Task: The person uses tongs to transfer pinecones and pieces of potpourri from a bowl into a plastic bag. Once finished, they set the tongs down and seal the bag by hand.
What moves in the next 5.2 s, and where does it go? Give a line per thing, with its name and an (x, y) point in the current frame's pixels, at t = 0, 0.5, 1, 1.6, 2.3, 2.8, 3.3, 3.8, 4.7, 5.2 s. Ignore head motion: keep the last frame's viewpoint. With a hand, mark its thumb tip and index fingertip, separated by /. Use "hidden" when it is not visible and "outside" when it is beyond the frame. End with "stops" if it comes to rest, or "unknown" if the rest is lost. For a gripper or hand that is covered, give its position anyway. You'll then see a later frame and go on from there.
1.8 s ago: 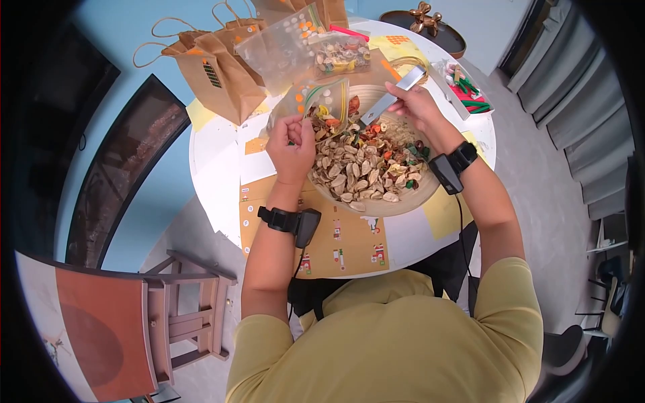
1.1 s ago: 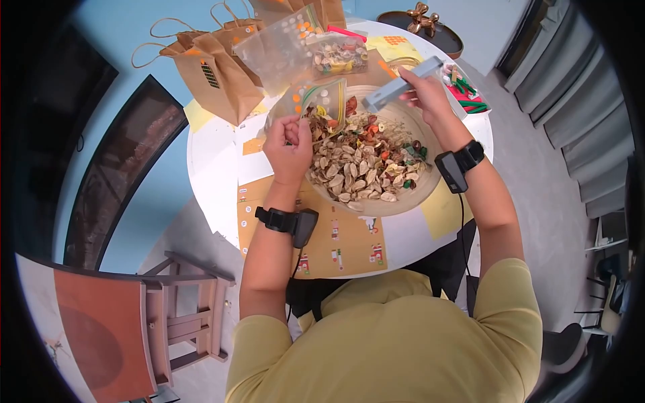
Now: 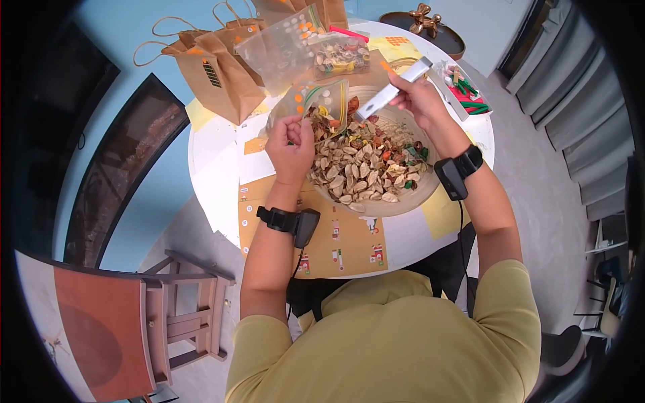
metal tongs: (394, 89) (409, 93) (439, 132) (424, 124) (426, 85) (437, 98) (439, 99) (435, 101) stops
right hand: (388, 76)/(389, 87) (407, 78)/(407, 87) (439, 118)/(442, 129) (425, 108)/(426, 116) (433, 70)/(428, 76) (448, 86)/(439, 89) (448, 87)/(440, 91) (443, 88)/(438, 95) (443, 88)/(438, 94) (432, 92)/(435, 99)

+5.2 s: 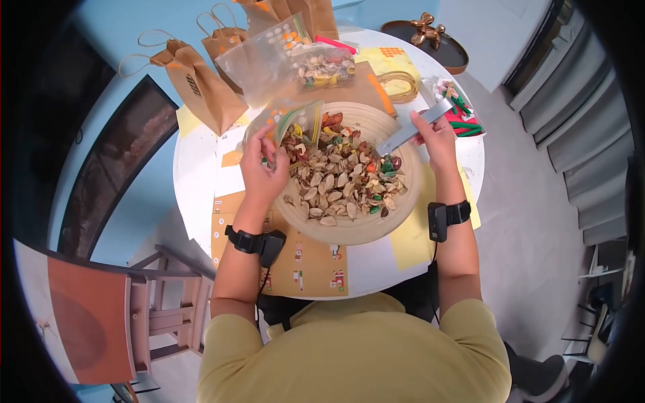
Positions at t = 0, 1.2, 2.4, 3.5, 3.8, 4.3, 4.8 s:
metal tongs: (414, 127) (363, 101) (394, 130) (415, 119) (411, 120) stops
clear zip bag with orange dots and potpourri: (291, 128) (289, 129) (289, 128) (289, 128) (290, 128) (283, 121) (271, 122)
left hand: (280, 150)/(273, 127) (278, 147)/(271, 135) (276, 146)/(269, 135) (276, 146)/(269, 134) (282, 145)/(270, 128) (278, 158)/(279, 156) (245, 120)/(236, 121)
right hand: (413, 113)/(417, 119) (357, 85)/(357, 96) (386, 115)/(389, 122) (427, 105)/(418, 109) (423, 107)/(414, 112) stops

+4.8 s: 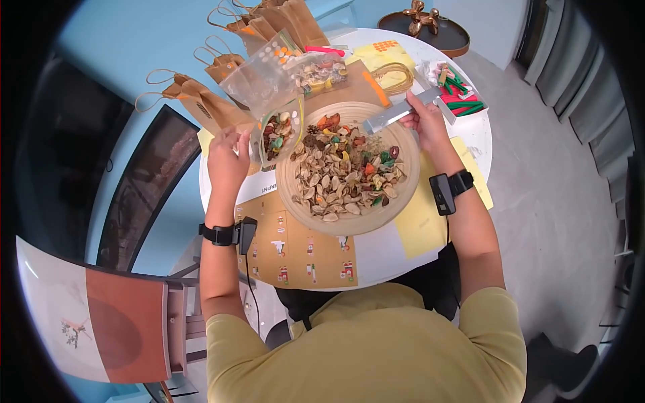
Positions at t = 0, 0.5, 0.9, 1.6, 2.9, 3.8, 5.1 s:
metal tongs: (402, 109) (402, 110) (401, 110) (404, 112) (387, 137) stops
clear zip bag with orange dots and potpourri: (276, 132) (283, 134) (258, 123) (257, 125) (207, 176) (214, 209) (237, 237)
left hand: (245, 135)/(238, 136) (296, 154)/(276, 138) (237, 125)/(231, 132) (236, 134)/(231, 129) (179, 169)/(190, 162) (188, 215)/(189, 205) (211, 230)/(222, 234)
right hand: (409, 93)/(407, 102) (409, 93)/(405, 103) (408, 93)/(405, 103) (406, 95)/(406, 105) (279, 136)/(282, 126) (217, 168)/(221, 162) (250, 227)/(240, 215)

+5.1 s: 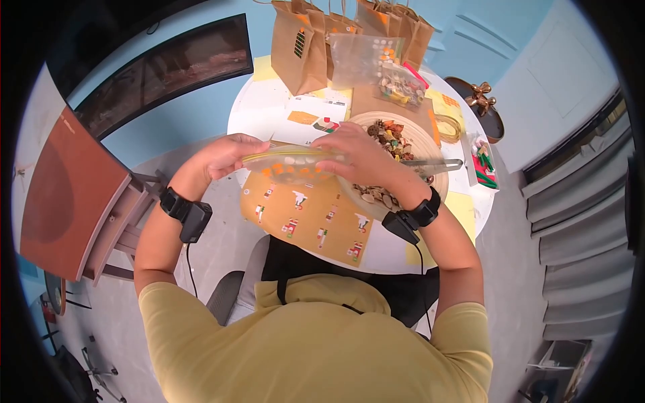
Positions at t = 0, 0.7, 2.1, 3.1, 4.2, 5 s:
clear zip bag with orange dots and potpourri: (294, 165) (304, 167) (320, 161) (317, 160) (321, 160) (296, 154)
green sealing clip: hidden hidden hidden (465, 210) (460, 195) (337, 140)
left hand: (268, 143)/(270, 155) (289, 155)/(283, 165) (301, 153)/(296, 153) (299, 153)/(295, 154) (302, 153)/(296, 152) (282, 142)/(283, 144)
right hand: (322, 163)/(318, 147) (321, 165)/(326, 153) (481, 160)/(488, 164) (472, 199)/(477, 198) (459, 205)/(465, 203) (350, 155)/(352, 147)

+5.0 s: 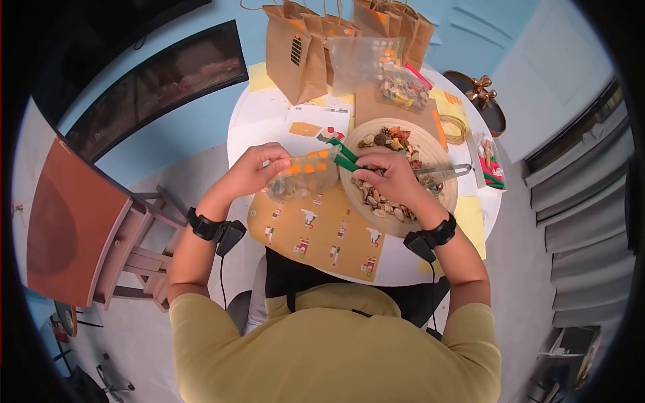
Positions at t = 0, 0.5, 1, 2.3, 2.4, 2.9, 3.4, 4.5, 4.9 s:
clear zip bag with orange dots and potpourri: (303, 175) (307, 177) (309, 174) (313, 177) (315, 179) (338, 107) (400, 100) (391, 99) (391, 99)
green sealing clip: (345, 157) (326, 162) (323, 156) (313, 159) (320, 166) (345, 80) (411, 86) (406, 82) (406, 82)
left hand: (287, 164)/(288, 165) (297, 162)/(296, 165) (301, 164)/(300, 165) (308, 163)/(306, 156) (307, 171)/(306, 164) (329, 82)/(326, 78) (399, 79)/(398, 58) (345, 116)/(341, 104) (347, 132)/(343, 128)
right hand: (359, 172)/(361, 164) (343, 178)/(341, 168) (335, 172)/(346, 139) (331, 168)/(329, 146) (339, 169)/(338, 142) (476, 149)/(476, 148) (486, 160)/(485, 161) (465, 154)/(460, 161) (460, 158)/(456, 163)

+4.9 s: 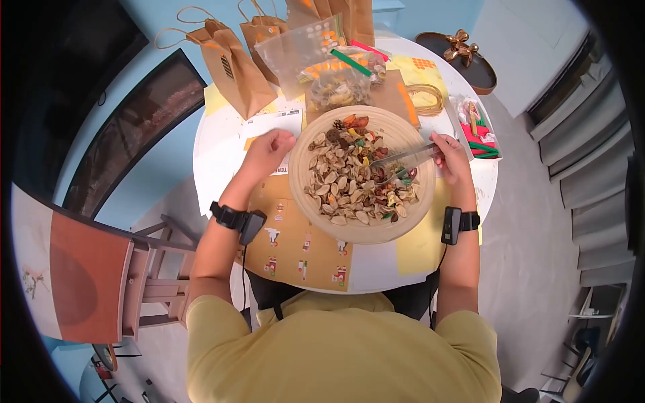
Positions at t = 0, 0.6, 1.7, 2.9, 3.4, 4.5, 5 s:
metal tongs: (407, 159) (407, 158) (408, 158) (408, 159) (401, 160) (334, 182) (398, 155)
empty clear zip bag with orange dots: (298, 52) (301, 56) (251, 172) (243, 172) (241, 172) (247, 187) (282, 124)
left hand: (292, 139)/(290, 134) (267, 53)/(263, 51) (271, 199)/(263, 187) (271, 175)/(265, 172) (267, 190)/(263, 190) (250, 224)/(243, 219) (252, 122)/(248, 123)
right hand: (433, 134)/(431, 140) (438, 130)/(433, 140) (438, 130)/(431, 139) (433, 136)/(434, 137) (424, 168)/(417, 145) (331, 200)/(341, 191) (412, 183)/(421, 167)

